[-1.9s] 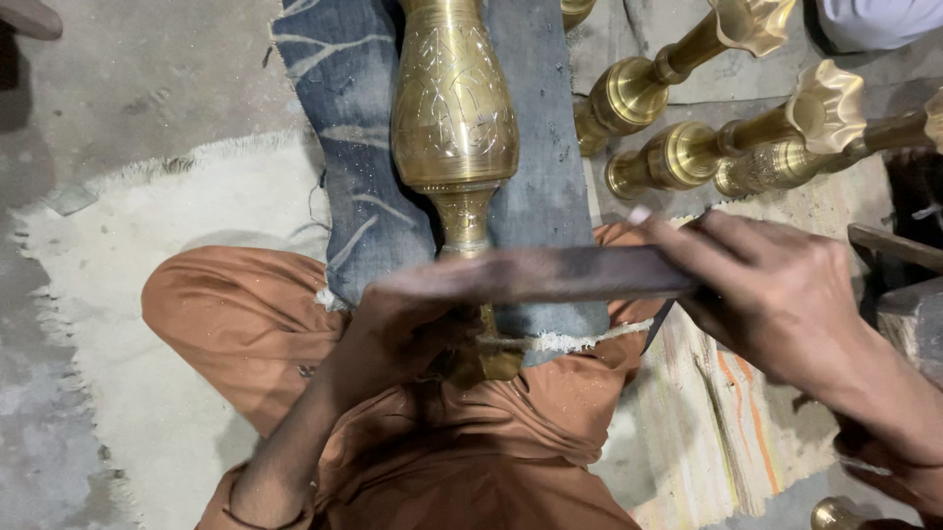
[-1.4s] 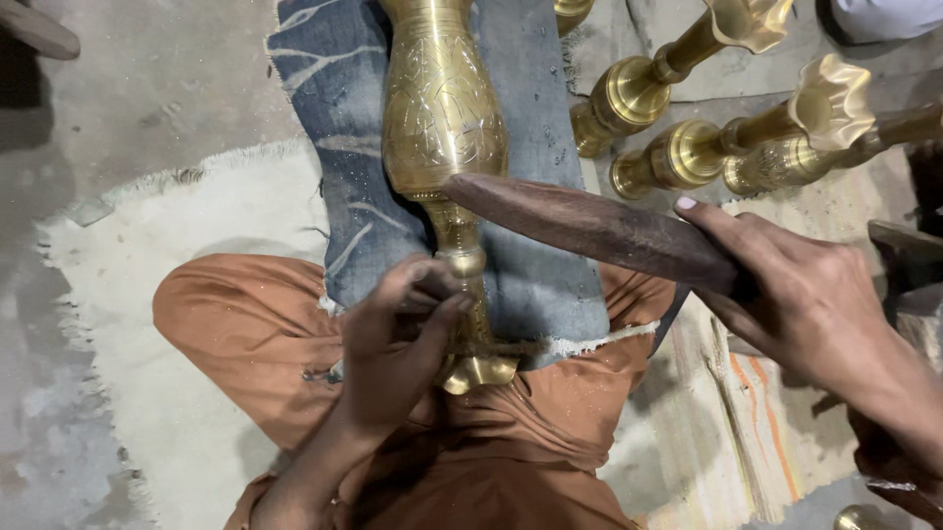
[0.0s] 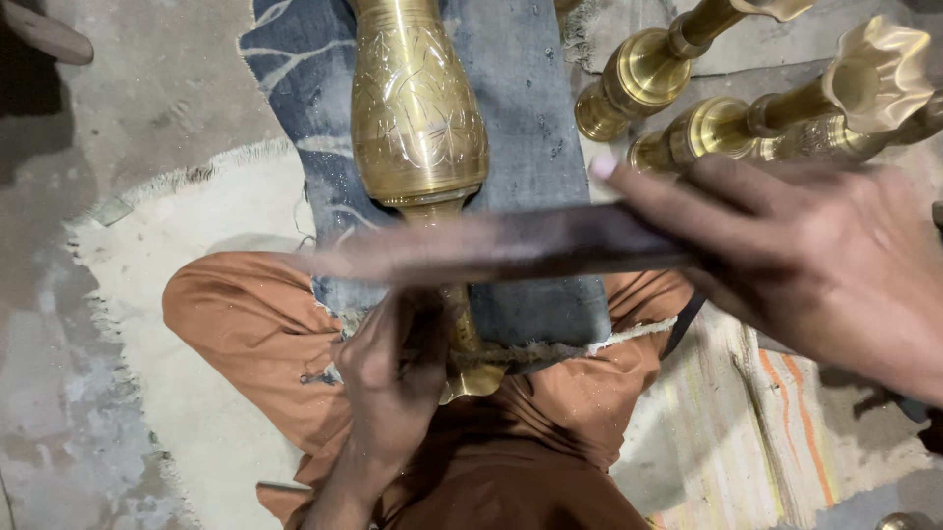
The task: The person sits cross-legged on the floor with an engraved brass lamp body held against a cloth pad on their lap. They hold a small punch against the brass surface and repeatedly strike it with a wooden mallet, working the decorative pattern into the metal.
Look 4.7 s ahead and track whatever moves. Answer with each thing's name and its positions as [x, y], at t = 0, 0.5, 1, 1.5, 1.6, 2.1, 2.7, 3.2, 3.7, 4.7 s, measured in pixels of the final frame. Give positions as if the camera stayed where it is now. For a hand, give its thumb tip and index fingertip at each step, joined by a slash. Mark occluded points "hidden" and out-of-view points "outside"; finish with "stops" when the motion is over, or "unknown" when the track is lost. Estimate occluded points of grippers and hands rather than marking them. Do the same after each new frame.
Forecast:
dark wooden mallet stick: [553, 243] [508, 169] [557, 263] [551, 267] [540, 176] [545, 275] [544, 247] [551, 282] [568, 252] [603, 260]
small metal punch: [424, 312] [422, 308] [427, 320] [431, 331] [436, 321] [438, 326] [440, 330] [440, 336] [375, 327] hidden
left hand: [447, 310]/[426, 278] [446, 311]/[427, 277] [447, 322]/[428, 292] [450, 322]/[435, 304] [456, 318]/[434, 304] [452, 324]/[440, 298] [457, 327]/[439, 310] [450, 339]/[442, 316] [412, 329]/[386, 292] [445, 336]/[462, 291]
right hand: [658, 253]/[612, 180] [655, 245]/[633, 169] [657, 271]/[634, 186] [662, 263]/[626, 190] [646, 260]/[625, 177] [648, 255]/[614, 226] [664, 249]/[637, 205] [642, 261]/[627, 191] [676, 274]/[660, 195] [679, 285]/[672, 199]

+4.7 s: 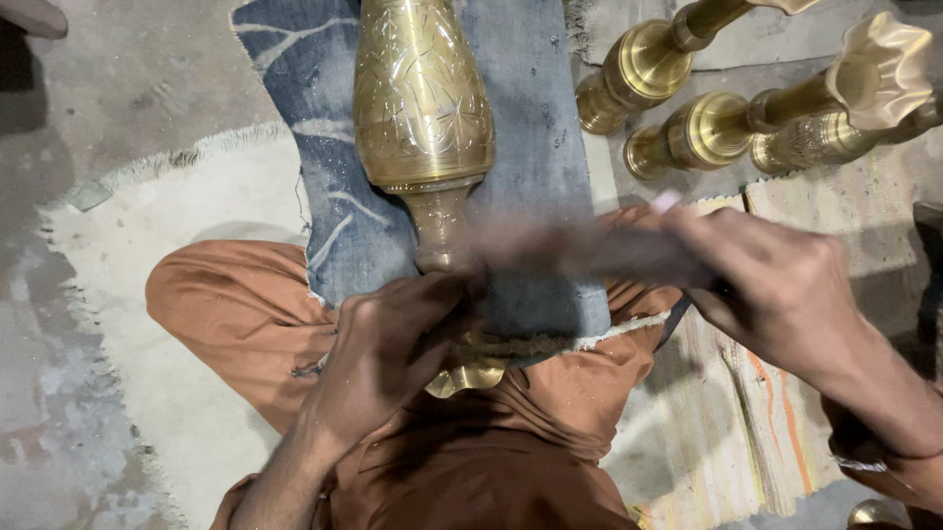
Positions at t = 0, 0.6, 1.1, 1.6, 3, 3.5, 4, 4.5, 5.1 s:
dark wooden mallet stick: [611, 253] [617, 163] [566, 242] [555, 245] [640, 232] [581, 335] [562, 316] [608, 283] [618, 213]
small metal punch: hidden [456, 295] [422, 294] hidden [356, 364] [361, 345] [366, 324] [372, 302] [444, 255]
engraved brass lamp body: [426, 144] [426, 144] [426, 144] [426, 144] [426, 144] [426, 144] [400, 146] stops
left hand: [455, 329]/[474, 284] [452, 333]/[459, 284] [448, 316]/[431, 286] [460, 313]/[440, 286] [398, 342]/[387, 312] [431, 393]/[435, 372] [471, 413]/[459, 367] [412, 305]/[411, 276] [456, 282]/[452, 231]
right hand: [686, 279]/[684, 192] [662, 269]/[658, 187] [681, 267]/[642, 192] [667, 247]/[622, 182] [626, 342]/[634, 289] [529, 433]/[535, 369] [526, 401]/[526, 352] [568, 373]/[575, 345] [659, 290]/[668, 217]

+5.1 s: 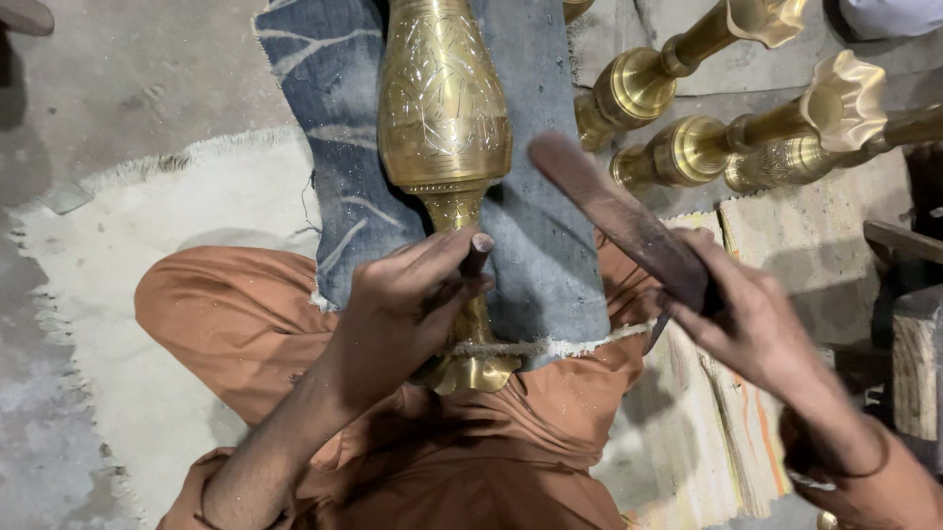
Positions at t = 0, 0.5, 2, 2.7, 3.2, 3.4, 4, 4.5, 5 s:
dark wooden mallet stick: [626, 224] [643, 208] [633, 269] [693, 368] [666, 348] [663, 348] [811, 404] [816, 300] [674, 205]
small metal punch: [474, 258] [483, 258] [511, 279] [539, 340] [549, 301] [553, 313] [544, 337] [528, 304] [454, 276]
left hand: [485, 285]/[483, 234] [488, 284]/[494, 242] [494, 311]/[540, 258] [509, 320]/[567, 329] [530, 294]/[576, 305] [533, 302]/[575, 316] [504, 314]/[571, 328] [488, 298]/[541, 295] [475, 298]/[481, 272]
right hand: [666, 298]/[676, 228] [724, 252]/[746, 168] [681, 293]/[719, 222] [643, 356]/[690, 335] [654, 367]/[712, 337] [665, 366]/[723, 338] [672, 347]/[770, 338] [686, 315]/[703, 296] [710, 253]/[728, 153]

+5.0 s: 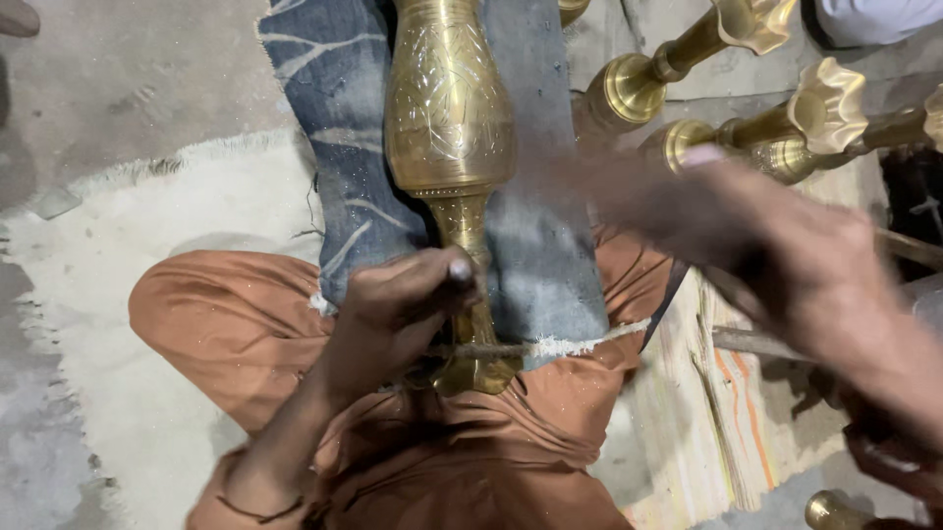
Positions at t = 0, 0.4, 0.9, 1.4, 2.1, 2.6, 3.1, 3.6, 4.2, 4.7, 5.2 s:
dark wooden mallet stick: [663, 209] [536, 171] [619, 183] [622, 167] [595, 183] [657, 293] [619, 356] [612, 381] [724, 275] [595, 275] [601, 243]
small metal punch: [452, 281] [421, 269] [455, 267] [468, 264] [461, 264] [536, 278] [551, 313] [543, 319] [526, 275] [496, 276] [470, 263]
left hand: [474, 302]/[479, 277] [459, 283]/[446, 275] [455, 296]/[466, 237] [459, 296]/[481, 233] [461, 292]/[468, 237] [526, 279]/[563, 261] [533, 303]/[559, 315] [509, 308]/[539, 314] [489, 303]/[539, 259] [486, 302]/[521, 260] [483, 286]/[485, 235]
right hand: [698, 255]/[713, 160] [674, 210]/[627, 133] [725, 223]/[709, 133] [731, 235]/[733, 137] [686, 245]/[672, 172] [600, 374]/[636, 329] [590, 391]/[648, 356] [579, 383]/[620, 358] [673, 328]/[740, 285] [665, 312]/[665, 259] [657, 301]/[663, 225]

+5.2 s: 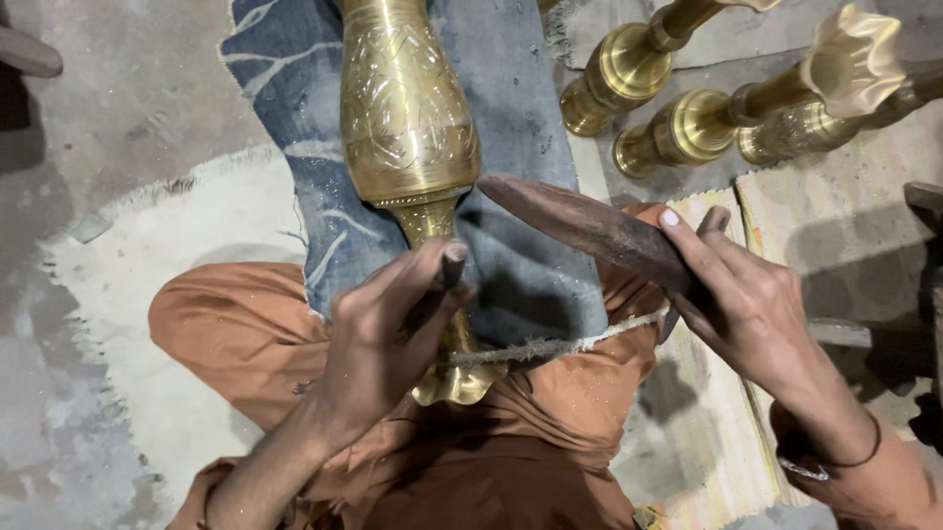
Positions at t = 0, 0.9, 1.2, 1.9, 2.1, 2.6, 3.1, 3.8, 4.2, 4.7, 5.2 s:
dark wooden mallet stick: [604, 236] [614, 214] [650, 239] [638, 348] [616, 369] [729, 380] [690, 456] [613, 384] [666, 283] [609, 243] [567, 233]
small metal punch: [448, 271] [474, 263] [489, 268] [525, 310] [525, 339] [517, 329] [507, 388] [436, 322] [396, 285] [419, 273] [438, 283]
left hand: [465, 293]/[459, 242] [458, 306]/[474, 240] [474, 308]/[508, 255] [499, 310]/[532, 313] [515, 329]/[556, 335] [497, 322]/[537, 322] [464, 380]/[489, 384] [459, 353]/[500, 329] [425, 317]/[408, 260] [434, 301]/[419, 244] [446, 305]/[443, 268]
right hand: [670, 294]/[668, 213] [660, 278]/[667, 181] [643, 294]/[663, 215] [600, 351]/[679, 327] [599, 370]/[649, 342] [622, 354]/[712, 340] [630, 348]/[709, 362] [617, 346]/[641, 333] [658, 320]/[699, 275] [708, 264]/[690, 208] [697, 232]/[646, 181]

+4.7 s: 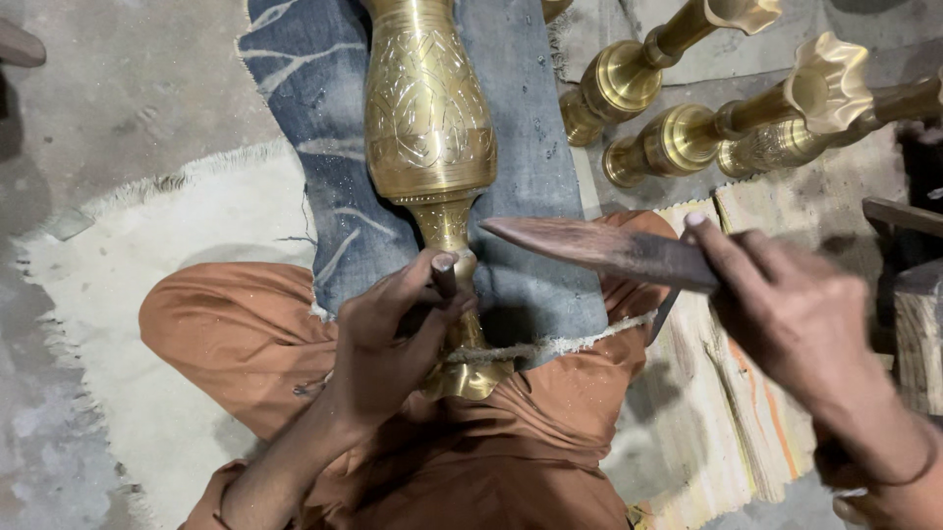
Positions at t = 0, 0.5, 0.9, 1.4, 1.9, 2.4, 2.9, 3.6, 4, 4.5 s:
dark wooden mallet stick: [619, 252] [581, 241] [621, 253] [694, 213] [612, 281] [638, 221] [672, 180] [515, 214] [484, 212] [538, 216]
small metal punch: [443, 277] [462, 287] [481, 282] [486, 292] [466, 287] [446, 282] [458, 278] [414, 290] [396, 295] hidden
left hand: [456, 306]/[446, 248] [468, 310]/[468, 272] [479, 312]/[495, 255] [477, 323]/[499, 272] [473, 332]/[501, 294] [456, 313]/[465, 243] [457, 309]/[477, 257] [448, 305]/[437, 275] [439, 305]/[420, 291] [441, 310]/[425, 293]
right hand: [713, 274]/[700, 220] [706, 243]/[661, 193] [679, 296]/[683, 230] [662, 290]/[714, 205] [683, 302]/[671, 236] [703, 290]/[712, 204] [750, 264]/[770, 134] [659, 184]/[568, 137] [598, 151]/[476, 145] [645, 196]/[520, 145]

